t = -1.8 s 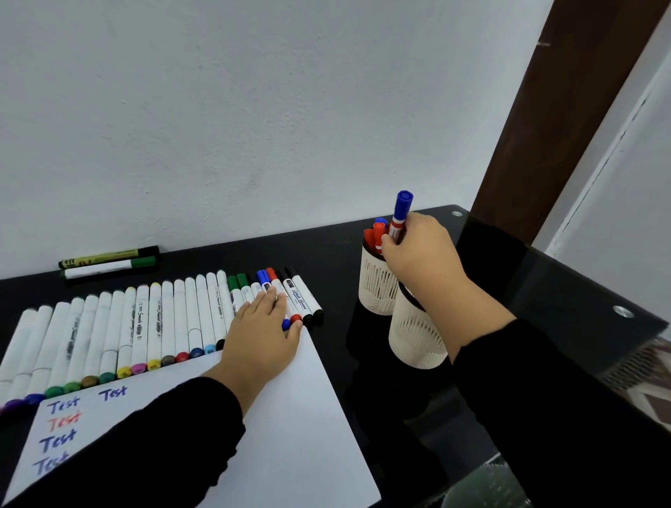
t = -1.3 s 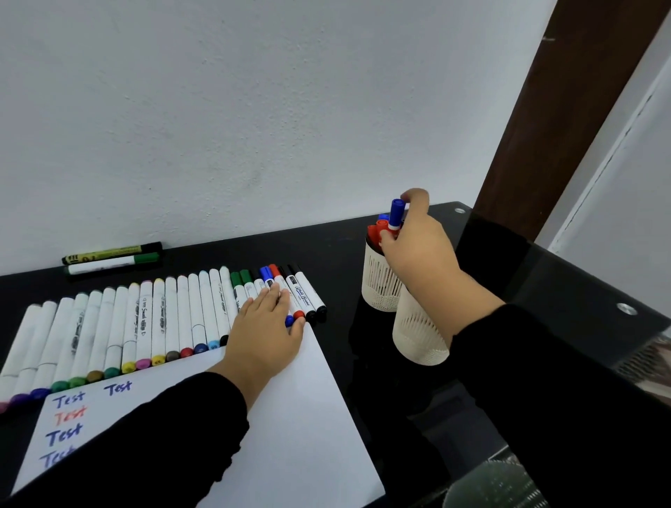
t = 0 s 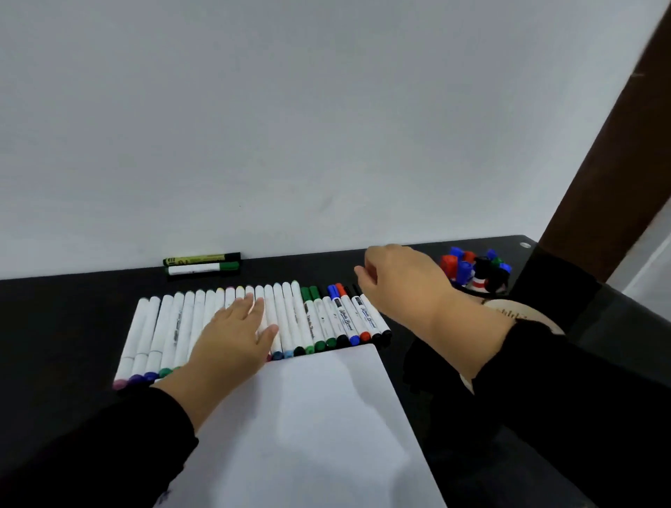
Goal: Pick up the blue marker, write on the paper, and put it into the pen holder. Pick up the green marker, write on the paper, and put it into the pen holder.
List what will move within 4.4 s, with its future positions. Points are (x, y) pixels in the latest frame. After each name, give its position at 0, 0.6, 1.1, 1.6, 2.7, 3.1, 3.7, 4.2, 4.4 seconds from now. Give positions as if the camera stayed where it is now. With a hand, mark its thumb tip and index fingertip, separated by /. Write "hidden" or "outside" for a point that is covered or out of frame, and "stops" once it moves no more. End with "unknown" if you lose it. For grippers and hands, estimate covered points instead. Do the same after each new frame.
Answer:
white marker with green ends: (202, 268) (202, 268) (200, 269) (202, 266) (222, 382) (215, 383) stops
green marker cap: (230, 266) (230, 266) hidden hidden (197, 415) (198, 417) stops
left hand: (274, 317)/(260, 287) (192, 329)/(180, 294) (191, 330)/(181, 296) (185, 322)/(174, 289) (177, 438)/(178, 407) (189, 436)/(186, 433) (188, 438)/(180, 449) (182, 438)/(191, 434) (180, 435)/(191, 439)
right hand: (356, 261)/(369, 270) (217, 263)/(224, 259) (211, 267)/(211, 261) (214, 269)/(213, 263) (203, 361)/(199, 381) (183, 368)/(191, 388) (194, 379)/(198, 398) stops

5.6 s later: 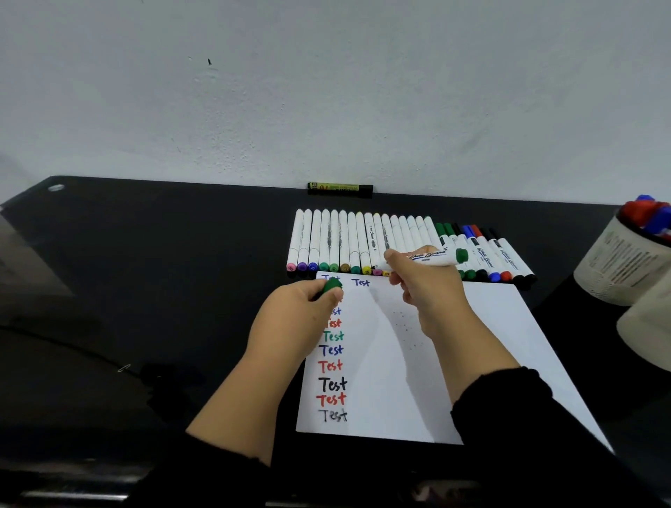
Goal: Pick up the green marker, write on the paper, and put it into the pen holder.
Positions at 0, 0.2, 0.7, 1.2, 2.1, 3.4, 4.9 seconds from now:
white marker with green ends: (425, 260) (410, 255) (398, 268) (396, 270) (404, 270) (403, 268) (391, 261)
green marker cap: (331, 285) (325, 280) (326, 282) (329, 282) (333, 283) (355, 291) (358, 280)
left hand: (339, 284)/(332, 274) (332, 277)/(323, 264) (327, 282)/(318, 264) (330, 282)/(320, 264) (334, 282)/(324, 265) (360, 293)/(358, 275) (361, 282)/(364, 273)
right hand: (389, 250)/(395, 265) (381, 245)/(398, 263) (376, 265)/(393, 273) (376, 266)/(393, 274) (384, 270)/(401, 275) (378, 258)/(405, 271) (372, 240)/(379, 261)

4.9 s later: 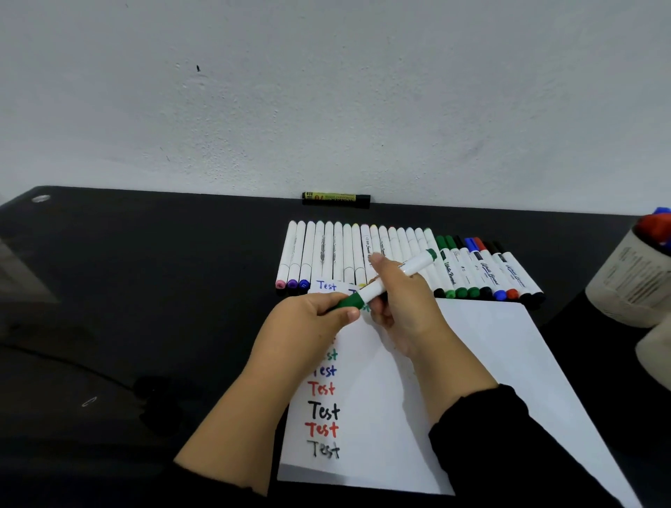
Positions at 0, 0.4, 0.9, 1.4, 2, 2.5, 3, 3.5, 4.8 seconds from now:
white marker with green ends: (388, 281) (390, 289) (483, 271) outside outside outside outside hidden hidden
green marker cap: (351, 302) (359, 309) (458, 266) outside outside outside outside hidden hidden
left hand: (355, 305)/(358, 294) (362, 310)/(361, 321) (440, 246)/(445, 258) (547, 268)/(525, 246) (526, 295)/(507, 259) (525, 294)/(508, 258) (524, 294)/(507, 259) (528, 292)/(510, 256) (341, 243)/(336, 213)
right hand: (367, 257)/(374, 281) (382, 269)/(407, 266) (451, 274)/(453, 255) (669, 239)/outside outside outside outside outside (350, 192)/(349, 184)

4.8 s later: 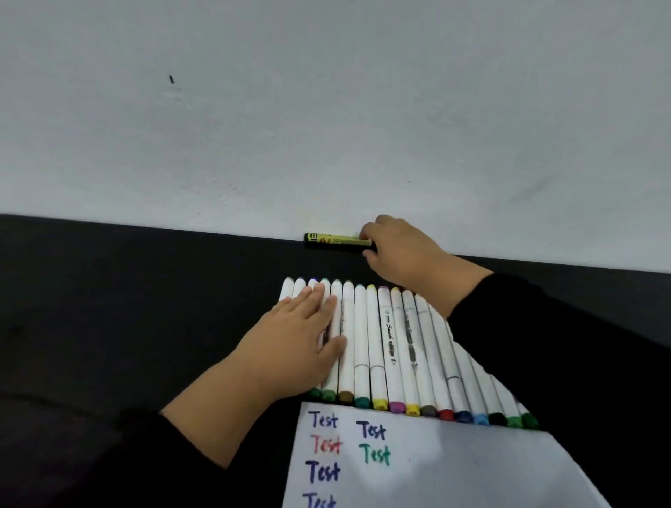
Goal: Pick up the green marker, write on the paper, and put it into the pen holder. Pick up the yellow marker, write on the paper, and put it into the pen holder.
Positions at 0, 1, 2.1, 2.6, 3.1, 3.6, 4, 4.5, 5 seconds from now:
yellow marker with black ends: (346, 241) (357, 243) (420, 410) (417, 418) (414, 414) (461, 392) (471, 407) (445, 413) (446, 418)
black marker cap: hidden hidden (367, 466) (364, 465) (364, 466) (342, 468) (318, 430) (311, 421) (316, 423)
left hand: (349, 326)/(343, 277) (349, 327)/(335, 277) outside outside outside outside/(350, 499) (323, 504)/(316, 447) (313, 486)/(303, 429) (321, 489)/(312, 433)
right hand: (362, 244)/(361, 231) (360, 253)/(366, 245) (399, 426)/(400, 461) (405, 437)/(417, 497) (394, 445)/(412, 504) (450, 401)/(445, 442) (408, 421)/(424, 453) (391, 426)/(414, 464) (395, 440)/(429, 486)

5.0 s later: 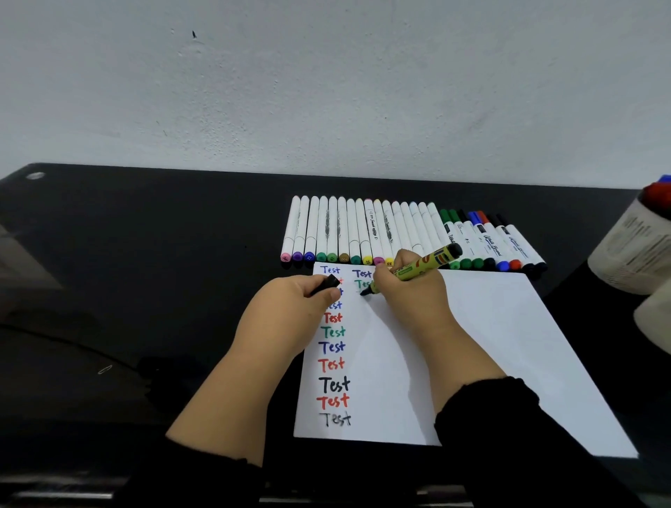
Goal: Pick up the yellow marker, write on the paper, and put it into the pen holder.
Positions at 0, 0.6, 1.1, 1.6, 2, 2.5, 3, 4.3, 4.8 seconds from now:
yellow marker with black ends: (414, 269) (419, 268) (425, 267) (431, 266) (436, 264) (447, 256) (433, 264) (391, 269) (528, 223)
black marker cap: (326, 284) (327, 285) (329, 288) (330, 290) (331, 294) (357, 300) (370, 296) (343, 289) (504, 226)
left hand: (335, 282)/(326, 265) (336, 281)/(328, 266) (339, 284)/(331, 267) (338, 288)/(330, 270) (340, 293)/(336, 272) (369, 303)/(367, 280) (384, 297)/(388, 288) (360, 282)/(358, 269) (477, 211)/(467, 195)
right hand: (379, 267)/(400, 280) (387, 266)/(405, 278) (394, 269)/(414, 278) (403, 266)/(421, 277) (404, 267)/(425, 276) (403, 257)/(433, 268) (386, 256)/(419, 276) (419, 246)/(434, 249) (534, 231)/(532, 207)

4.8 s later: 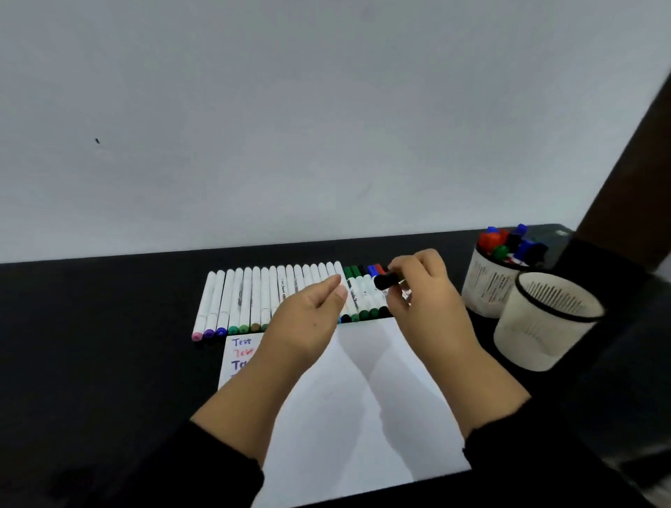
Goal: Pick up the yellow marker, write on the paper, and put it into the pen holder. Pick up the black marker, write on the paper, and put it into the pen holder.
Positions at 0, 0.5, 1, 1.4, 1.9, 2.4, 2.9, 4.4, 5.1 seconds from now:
yellow marker with black ends: (396, 279) (522, 251) (510, 235) (499, 236) (499, 243) (499, 249) stops
white marker with black cap: (413, 288) (413, 288) (413, 288) (413, 288) (413, 288) (413, 288) (413, 288) (334, 337) (299, 355)
black marker cap: (385, 281) (542, 251) (520, 220) (505, 225) (503, 234) (501, 243) stops
left hand: (342, 282)/(340, 266) (390, 309)/(369, 281) (389, 309)/(371, 281) (389, 309)/(371, 281) (388, 308)/(371, 281) (389, 305)/(373, 278) (385, 311)/(370, 290) (301, 368)/(296, 341) (281, 386)/(281, 364)
right hand: (394, 288)/(388, 270) (522, 250)/(526, 237) (515, 232)/(516, 241) (503, 228)/(509, 207) (499, 236)/(501, 238) (454, 250)/(457, 249) (422, 291)/(424, 298) (363, 307)/(369, 324) (296, 330)/(289, 349)

